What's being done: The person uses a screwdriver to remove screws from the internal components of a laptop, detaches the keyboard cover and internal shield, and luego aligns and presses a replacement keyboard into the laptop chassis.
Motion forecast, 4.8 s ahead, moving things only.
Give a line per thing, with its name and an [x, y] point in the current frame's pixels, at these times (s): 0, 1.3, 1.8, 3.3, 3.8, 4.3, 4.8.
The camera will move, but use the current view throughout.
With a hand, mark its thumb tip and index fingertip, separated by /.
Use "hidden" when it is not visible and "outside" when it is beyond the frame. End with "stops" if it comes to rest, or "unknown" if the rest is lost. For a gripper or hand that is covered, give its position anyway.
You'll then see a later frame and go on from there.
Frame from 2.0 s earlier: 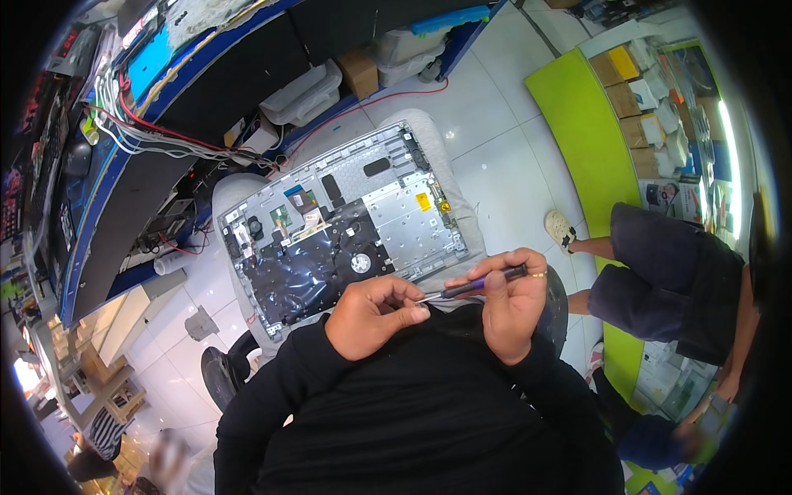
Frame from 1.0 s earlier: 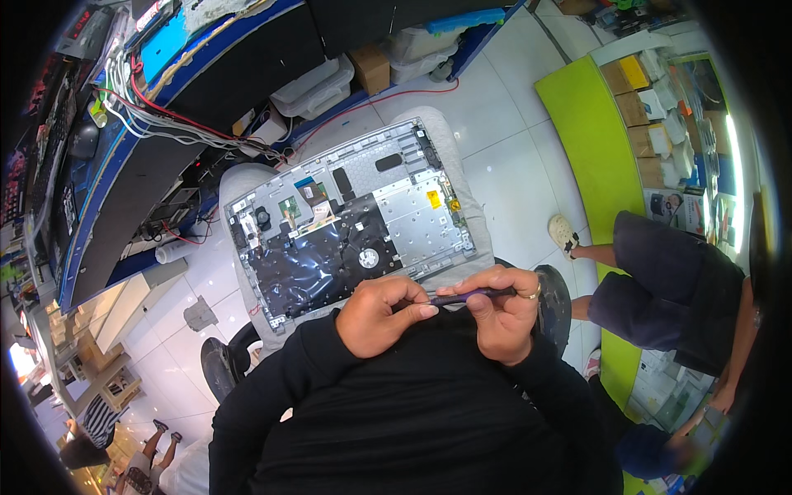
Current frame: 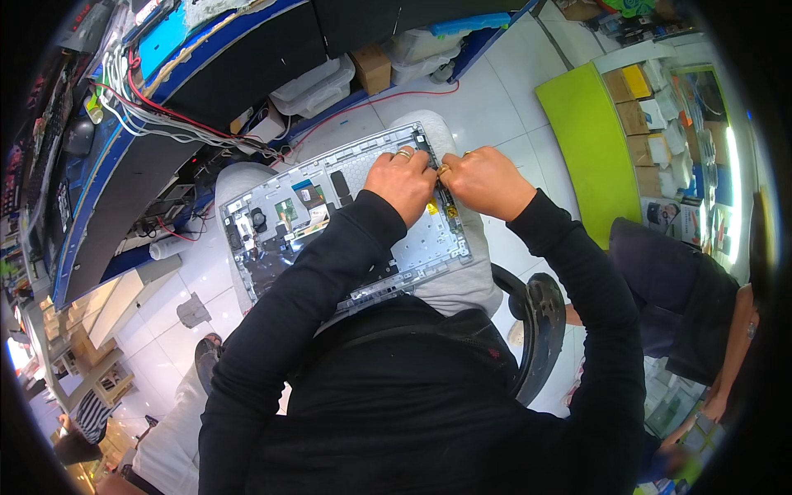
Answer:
dark-handled screwdriver: [439, 183] [442, 184] [444, 185] [486, 228] [483, 227] [485, 237] [479, 239]
left hand: [424, 184]/[421, 183] [427, 184]/[423, 178] [425, 184]/[423, 180] [444, 247]/[452, 216] stops
right hand: [457, 179]/[460, 179] [458, 184]/[463, 184] [457, 185]/[465, 186] [496, 221]/[502, 212] [489, 220]/[495, 210] [482, 237]/[500, 244] [467, 263]/[486, 247]

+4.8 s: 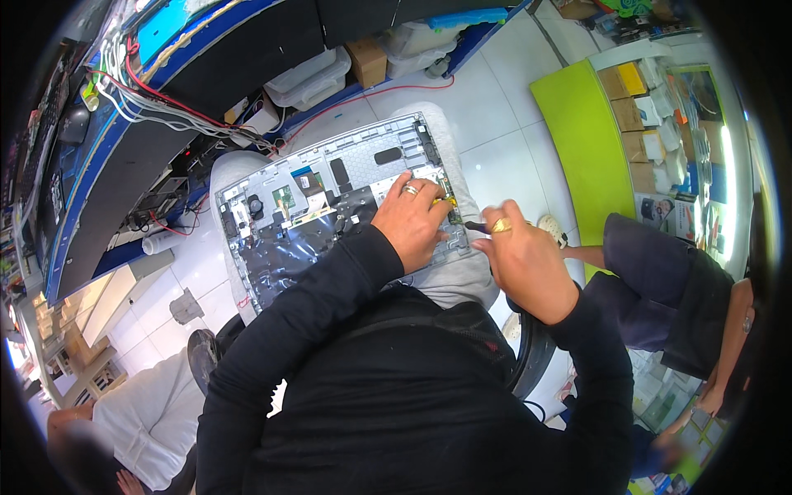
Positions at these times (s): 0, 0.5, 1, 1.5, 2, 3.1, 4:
dark-handled screwdriver: [479, 228] [473, 226] [481, 225] [485, 227] [512, 222] [512, 218] [464, 218]
left hand: [442, 235]/[451, 206] [440, 237]/[451, 210] [448, 236]/[456, 215] [456, 228]/[456, 223] [323, 122]/[340, 112] [419, 213]/[423, 210] [441, 206]/[444, 214]
right hand: [468, 252]/[486, 236] [498, 234]/[497, 228] [489, 237]/[487, 228] [499, 238]/[499, 231] [530, 235]/[532, 229] [512, 191]/[502, 191] [462, 228]/[462, 214]

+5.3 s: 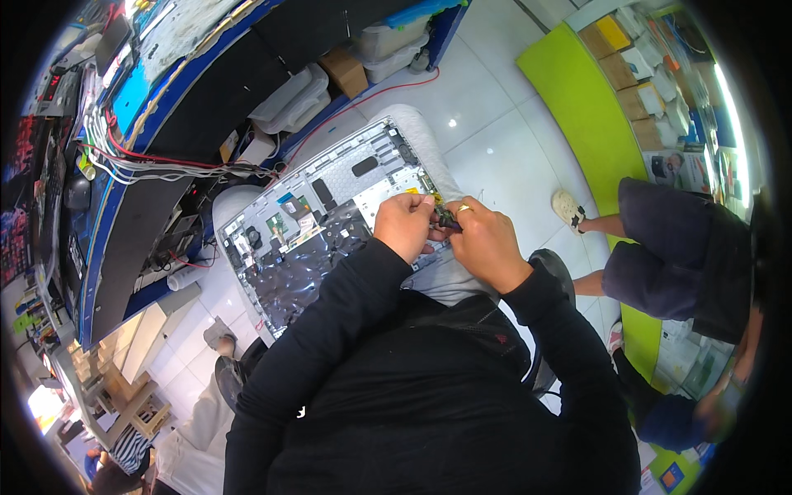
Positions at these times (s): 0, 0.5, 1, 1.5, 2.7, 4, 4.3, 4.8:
dark-handled screwdriver: [450, 222] [465, 219] [465, 215] [465, 215] [486, 248] [498, 232] [488, 233] [448, 186]
small circuit board: [437, 209] [427, 221] [111, 125] [101, 123] hidden hidden hidden hidden
left hand: [432, 198]/[437, 206] [422, 220]/[419, 230] [103, 126]/[106, 128] [98, 115]/[103, 127] [295, 349]/[276, 330] [297, 334]/[288, 327] [288, 337]/[274, 326] [247, 293]/[239, 265]
right hand: [457, 232]/[453, 214] [453, 229]/[456, 210] [454, 227]/[458, 207] [451, 227]/[456, 207] [470, 255]/[471, 227] [475, 237]/[473, 226] [470, 235]/[470, 232] [444, 191]/[439, 181]

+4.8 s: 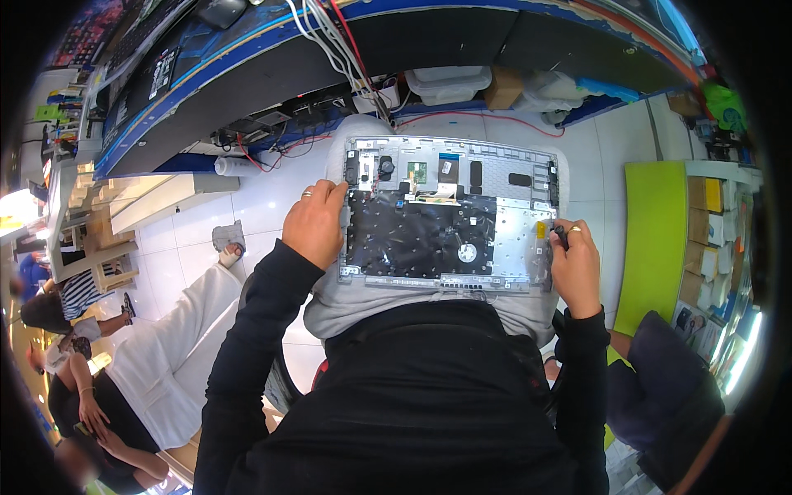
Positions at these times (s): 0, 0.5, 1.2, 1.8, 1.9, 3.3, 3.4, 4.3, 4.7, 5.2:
left hand: [331, 216]/[342, 186] [336, 205]/[342, 186] [339, 206]/[344, 191] [340, 205]/[341, 197] [341, 205]/[342, 198] [367, 235]/[360, 205] [366, 234]/[359, 203] [353, 227]/[342, 205] [338, 218]/[342, 209] [338, 214]/[340, 208]
right hand: [558, 238]/[558, 228] [556, 233]/[556, 219] [556, 232]/[556, 218] [556, 229]/[557, 215] [557, 229]/[557, 216] [556, 226]/[556, 211] stops

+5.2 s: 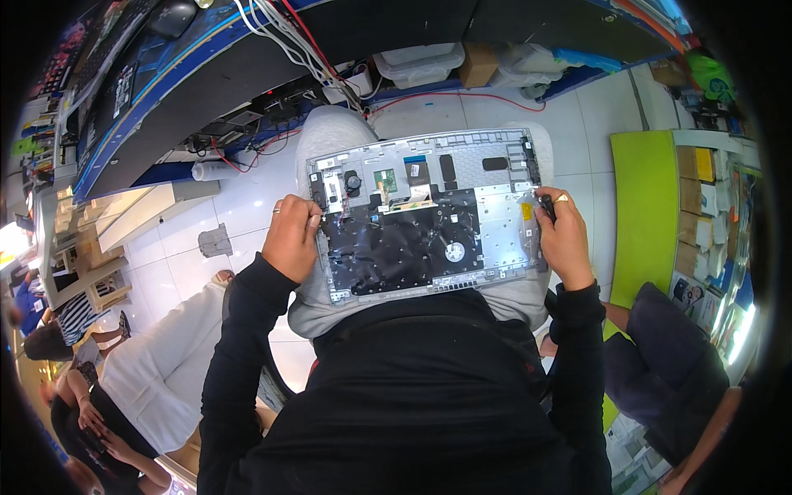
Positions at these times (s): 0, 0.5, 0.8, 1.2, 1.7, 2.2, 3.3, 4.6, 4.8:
silver laptop top case: [428, 215] [427, 217] [428, 215] [428, 215] [427, 216] [427, 215] [403, 179] [435, 225] [434, 224]
dark-handled screwdriver: [548, 208] [525, 216] [523, 200] [495, 203] [502, 199] [541, 217] [552, 258] [517, 176] [514, 173]
left hand: [314, 219]/[315, 213] [324, 236]/[324, 211] [324, 228]/[322, 208] [326, 223]/[322, 212] [318, 227]/[320, 210] [325, 254]/[311, 219] [305, 226]/[294, 194] [465, 125]/[462, 142] [445, 142]/[450, 148]
right hand: [542, 210]/[541, 195] [534, 220]/[527, 199] [527, 211]/[520, 189] [512, 205]/[499, 189] [509, 206]/[502, 191] [537, 223]/[539, 204] [527, 250]/[531, 235] [528, 181]/[517, 157] [524, 174]/[518, 157]

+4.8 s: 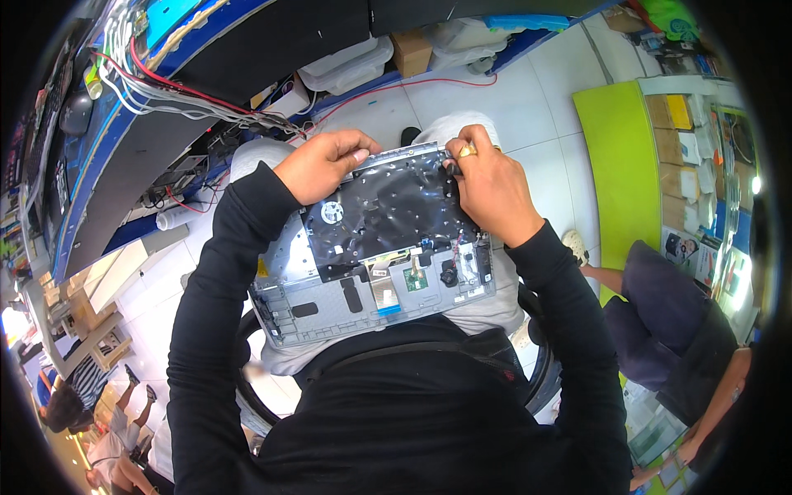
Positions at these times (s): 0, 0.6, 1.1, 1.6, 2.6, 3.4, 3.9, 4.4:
silver laptop top case: [374, 244] [375, 245] [372, 245] [373, 247] [365, 242] [360, 251] [355, 254] [355, 256]
dark-handled screwdriver: [453, 170] [466, 162] [472, 168] [486, 149] [494, 158] [487, 164] [426, 187] [341, 224]
left hand: [368, 154]/[378, 157] [367, 159]/[380, 160] [367, 159]/[380, 160] [372, 161]/[385, 163] [324, 200]/[335, 183] [324, 187]/[327, 183] [308, 189]/[318, 185] [310, 184]/[311, 186]
right hand: [465, 168]/[454, 151] [476, 169]/[461, 151] [483, 173]/[465, 151] [467, 150]/[471, 149] [480, 155]/[488, 156] [475, 163]/[482, 163] [435, 179]/[431, 171] [347, 204]/[343, 194]

